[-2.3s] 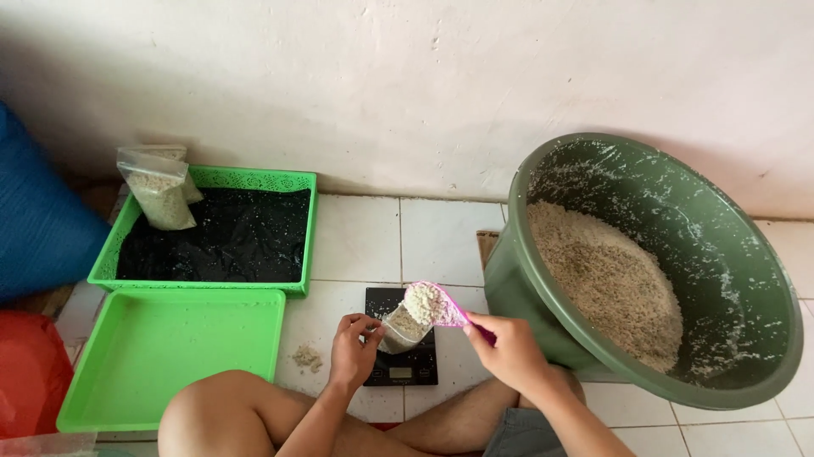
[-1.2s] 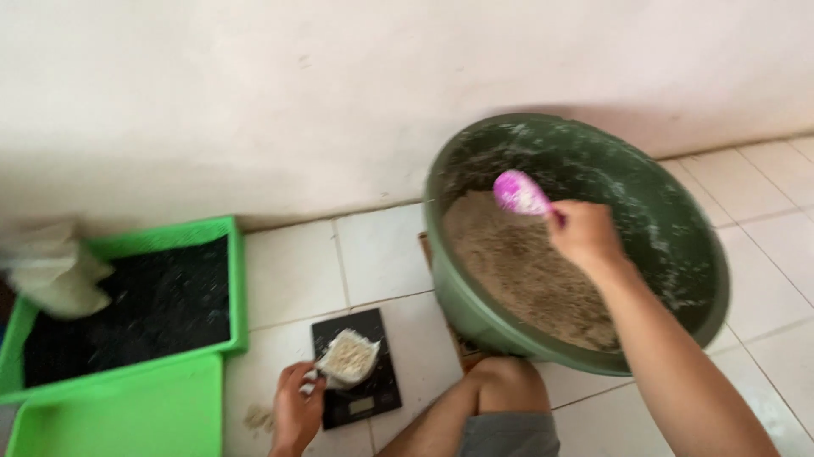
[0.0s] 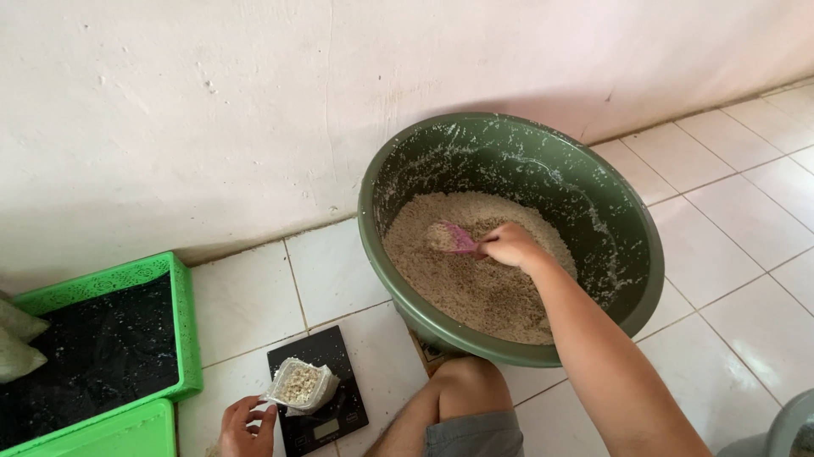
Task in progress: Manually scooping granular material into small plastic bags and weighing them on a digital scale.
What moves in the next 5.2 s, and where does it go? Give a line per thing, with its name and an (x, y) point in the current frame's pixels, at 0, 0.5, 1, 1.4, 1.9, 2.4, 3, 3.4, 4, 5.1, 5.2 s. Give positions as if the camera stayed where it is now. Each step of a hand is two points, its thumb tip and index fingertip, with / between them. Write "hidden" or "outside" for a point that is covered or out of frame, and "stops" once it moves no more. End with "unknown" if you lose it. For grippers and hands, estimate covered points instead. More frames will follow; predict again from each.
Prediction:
pink plastic scoop: (463, 241) (472, 218) (414, 257) (324, 353) (312, 362) (461, 189) (459, 270) (471, 244) (464, 227) (350, 325) (405, 271)
left hand: (274, 411)/(264, 403) (278, 411)/(275, 410) (275, 406)/(274, 400) (272, 405)/(272, 400) (271, 406)/(271, 401) (269, 412)/(272, 395) (263, 410)/(261, 398) (269, 406)/(266, 394) (277, 398)/(275, 391) (269, 399)/(268, 392) (270, 401)/(267, 392)
right hand: (481, 249)/(477, 253) (490, 239)/(491, 233) (439, 287)/(431, 286) (347, 374)/(338, 361) (341, 364)/(320, 355) (483, 215)/(481, 200) (479, 272)/(480, 277) (492, 252)/(487, 256) (490, 260)/(483, 259) (369, 348)/(356, 340) (415, 304)/(409, 296)

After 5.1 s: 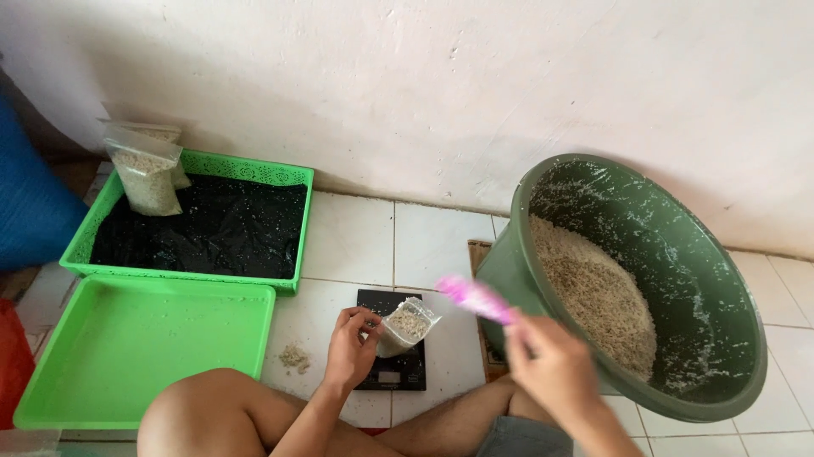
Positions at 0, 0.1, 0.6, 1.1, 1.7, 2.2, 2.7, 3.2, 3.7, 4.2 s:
pink plastic scoop: (485, 303) (551, 282) (587, 304) (593, 321) stops
small clear plastic bag of granules: (406, 328) (406, 330) (413, 326) (416, 328) (414, 325) (416, 323) (415, 329) (419, 324) stops
left hand: (379, 331)/(380, 325) (380, 333)/(380, 325) (385, 330)/(390, 320) (386, 331)/(392, 325) (385, 328)/(388, 325) (387, 326)/(389, 319) (382, 334)/(388, 330) (387, 329)/(394, 324) (371, 323)/(391, 278) (390, 318)/(391, 312)
right hand: (516, 328)/(509, 316) (574, 311)/(573, 302) (543, 314)/(542, 303) (442, 333)/(440, 326) (443, 325)/(442, 329) (449, 327)/(450, 325) (447, 334)/(449, 333) (447, 325)/(449, 327) (449, 329)/(449, 321) (451, 332)/(452, 317)

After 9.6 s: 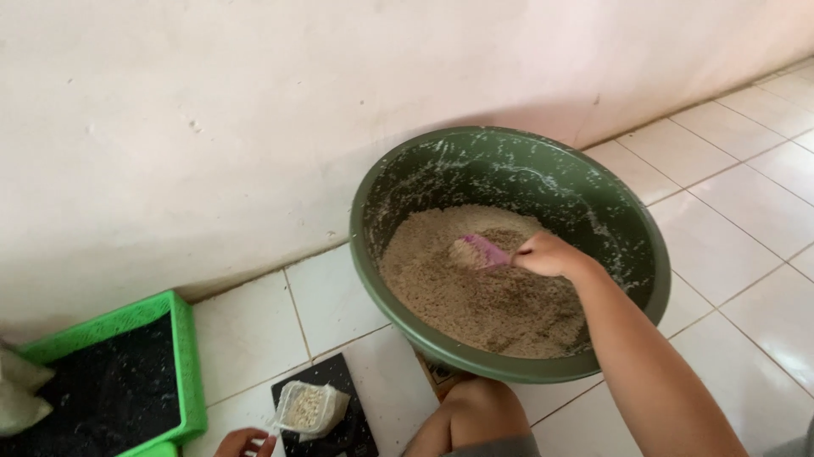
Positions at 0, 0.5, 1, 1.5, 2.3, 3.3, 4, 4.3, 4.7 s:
pink plastic scoop: (488, 253) (477, 233) (354, 347) (317, 380) (479, 226) (478, 268) (480, 248) (467, 235) (378, 317)
small clear plastic bag of granules: (309, 410) (307, 402) (300, 402) (292, 409) (315, 402) (319, 408) (318, 404) (312, 399) (305, 399)
left hand: (273, 437)/(266, 439) (274, 425)/(275, 414) (274, 422)/(275, 417) (265, 422)/(266, 416) (278, 430)/(268, 413) (282, 425)/(267, 414) (280, 425)/(269, 414) (282, 425)/(283, 412) (279, 419)/(278, 413)
right hand: (517, 261)/(514, 263) (508, 251)/(511, 254) (380, 367)/(379, 367) (351, 390)/(328, 371) (511, 245)/(517, 250) (496, 271)/(499, 273) (507, 259)/(501, 261) (498, 259)/(496, 260) (410, 346)/(400, 340)

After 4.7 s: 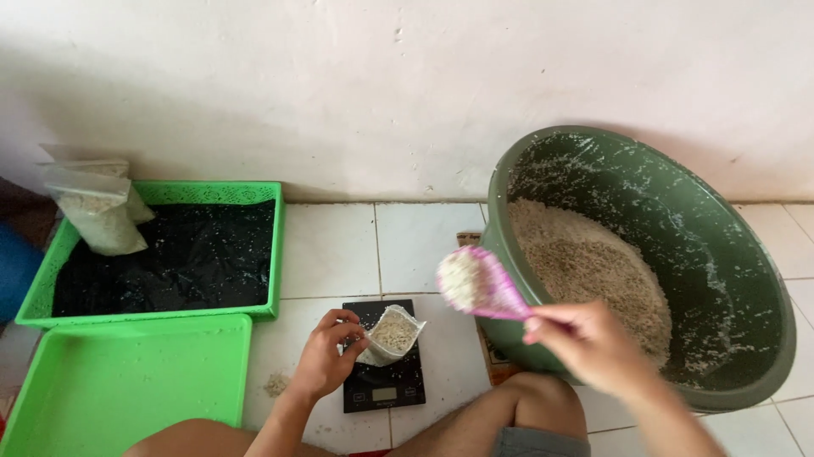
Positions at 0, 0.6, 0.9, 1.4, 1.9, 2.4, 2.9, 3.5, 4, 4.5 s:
pink plastic scoop: (496, 291) (417, 326) (435, 321) (597, 227) (556, 270) (573, 260) (585, 249) (557, 262) (445, 308) (444, 314)
small clear plastic bag of granules: (390, 336) (385, 342) (388, 338) (384, 340) (364, 354) (371, 352) (378, 348) (396, 334) stops
left hand: (364, 344)/(364, 338) (360, 343)/(362, 337) (361, 347)/(362, 341) (355, 359)/(358, 339) (338, 364)/(337, 344) (343, 360)/(338, 342) (342, 358)/(343, 343) (369, 342)/(369, 336) stops
right hand: (533, 329)/(520, 320) (455, 349)/(445, 327) (475, 346)/(460, 327) (623, 254)/(620, 253) (584, 281)/(576, 291) (600, 274)/(592, 276) (614, 267)/(603, 269) (600, 303)/(587, 306) (477, 331)/(465, 312) (486, 330)/(472, 309)

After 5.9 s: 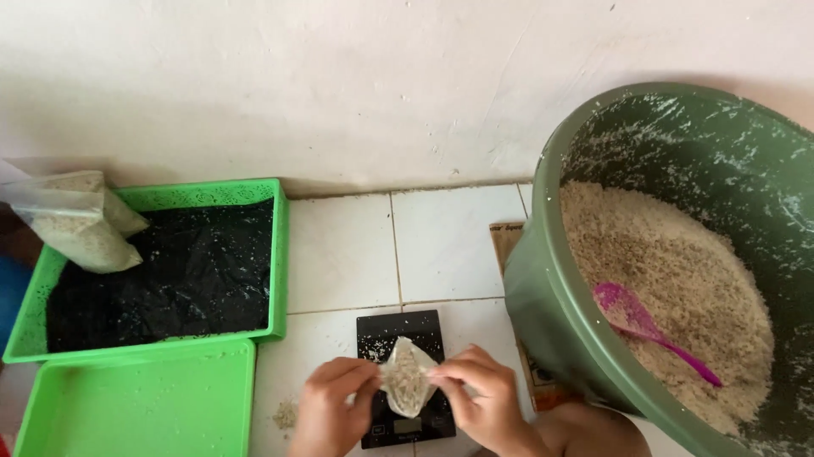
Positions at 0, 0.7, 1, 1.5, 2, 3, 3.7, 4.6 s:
small clear plastic bag of granules: (406, 377) (405, 367) (403, 361) (404, 363) (401, 367) (406, 368) (409, 368) (412, 367)
left hand: (372, 386)/(379, 372) (359, 375)/(363, 361) (356, 373)/(360, 360) (364, 377)/(367, 366) (369, 380)/(375, 371) (360, 385)/(365, 374) (368, 376)/(374, 367) (398, 376)/(390, 350)
right hand: (432, 378)/(429, 376) (451, 349)/(450, 354) (446, 351)/(446, 354) (449, 364)/(446, 365) (438, 358)/(438, 353) (446, 369)/(447, 369) (444, 362)/(447, 360) (434, 369)/(436, 355)

